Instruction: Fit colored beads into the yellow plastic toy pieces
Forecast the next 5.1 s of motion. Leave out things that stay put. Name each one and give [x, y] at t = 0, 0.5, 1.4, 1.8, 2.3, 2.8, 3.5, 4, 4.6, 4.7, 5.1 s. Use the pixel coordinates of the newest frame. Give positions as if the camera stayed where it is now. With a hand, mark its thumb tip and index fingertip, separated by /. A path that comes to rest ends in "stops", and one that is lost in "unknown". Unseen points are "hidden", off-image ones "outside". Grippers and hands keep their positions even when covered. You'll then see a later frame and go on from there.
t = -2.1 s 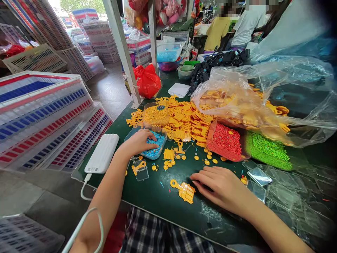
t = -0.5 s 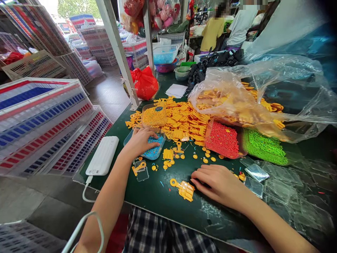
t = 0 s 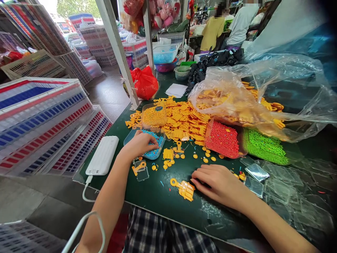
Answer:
yellow plastic toy piece with ring: [185, 190] [185, 190] [186, 187] [184, 182] [184, 173] [184, 172] [183, 172] stops
left hand: [158, 147]/[156, 149] [157, 138]/[153, 141] [189, 176]/[184, 176] [185, 174]/[180, 175] [188, 164]/[182, 164] [191, 167]/[184, 167] [192, 167]/[185, 167] [188, 168]/[185, 169] [181, 172]/[182, 153] [184, 173]/[184, 155] [149, 122]/[148, 122]
right hand: [192, 178]/[195, 184] [192, 179]/[196, 184] [188, 203]/[196, 186] [189, 190]/[190, 176] [182, 183]/[188, 171] [183, 180]/[190, 171] [183, 180]/[192, 174] [184, 180]/[189, 171] stops

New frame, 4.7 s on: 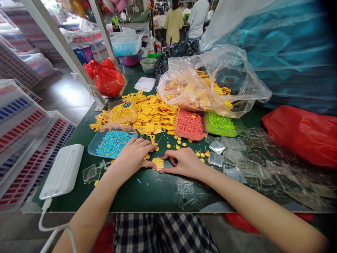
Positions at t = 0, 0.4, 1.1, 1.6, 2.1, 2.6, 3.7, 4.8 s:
left hand: [159, 166]/[157, 148] [109, 122]/[111, 123] [128, 147]/[125, 150] [163, 160]/[160, 161] [161, 158]/[158, 160] [118, 135]/[117, 139] [163, 135]/[161, 138] [163, 134]/[160, 134]

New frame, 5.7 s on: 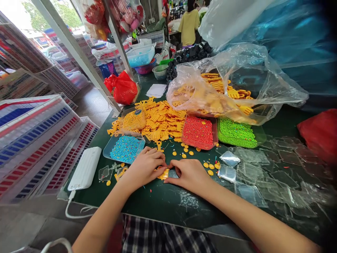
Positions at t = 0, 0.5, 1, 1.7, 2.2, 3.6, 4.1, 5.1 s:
tray of yellow beads: [134, 120] [134, 120] [136, 120] [151, 117] [148, 121] [147, 126] stops
left hand: [167, 166]/[164, 169] [167, 170]/[166, 172] [142, 124]/[139, 125] [159, 132]/[157, 133] [160, 136]/[157, 136] [146, 134]/[144, 135] [152, 138]/[152, 139] [164, 170]/[168, 168]

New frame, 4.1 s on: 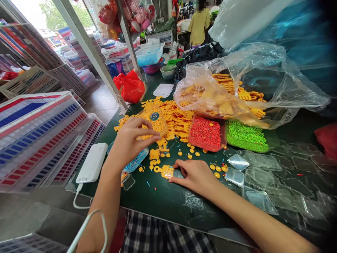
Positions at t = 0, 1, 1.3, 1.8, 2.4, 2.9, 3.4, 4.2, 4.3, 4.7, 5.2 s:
left hand: [160, 136]/[160, 137] [171, 169]/[174, 168] [172, 170]/[174, 169] [168, 163]/[171, 162] [156, 129]/[153, 133] [164, 114]/[162, 115] [210, 139]/[208, 138] [208, 146]/[206, 140] [209, 147]/[206, 142] [215, 137]/[210, 136] [173, 171]/[173, 172]
right hand: [170, 180]/[175, 171] [170, 182]/[177, 175] [170, 181]/[178, 176] [170, 181]/[178, 175] [169, 186]/[171, 175] [170, 175]/[178, 176] [168, 177]/[178, 181] [170, 178]/[175, 178] [170, 178]/[176, 179] [176, 174]/[179, 175] [187, 181]/[174, 178]

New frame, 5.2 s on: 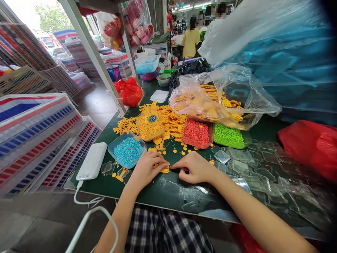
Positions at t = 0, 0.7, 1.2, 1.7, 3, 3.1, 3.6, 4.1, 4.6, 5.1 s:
left hand: [169, 164]/[169, 166] [163, 163]/[166, 163] [164, 165]/[166, 163] [162, 165]/[164, 164] stops
right hand: [181, 172]/[170, 172] [178, 174]/[169, 173] [180, 156]/[174, 154] [251, 131]/[247, 131] [230, 143]/[233, 142] unknown

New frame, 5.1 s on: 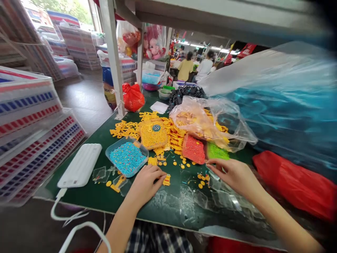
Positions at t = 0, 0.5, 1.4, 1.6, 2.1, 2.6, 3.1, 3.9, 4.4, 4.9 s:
clear plastic cover: [229, 200] [229, 200] [229, 200] [229, 200] [229, 200] [229, 200] [229, 200] [227, 199] [226, 198] [209, 187]
left hand: [163, 176]/[165, 178] [162, 175]/[166, 175] [162, 176]/[166, 177] [162, 176]/[166, 177] [163, 176]/[166, 177] [167, 187]/[164, 187] [168, 188]/[166, 190] [168, 180]/[165, 181] [164, 174]/[164, 174] [164, 175]/[165, 175]
right hand: [206, 164]/[204, 164] [168, 184]/[166, 185] [167, 187]/[164, 188] [166, 188]/[162, 188] [166, 188]/[163, 186] [170, 186]/[168, 183] [170, 188]/[167, 176] [200, 189]/[197, 179] [225, 202]/[225, 193] [210, 184]/[207, 187]

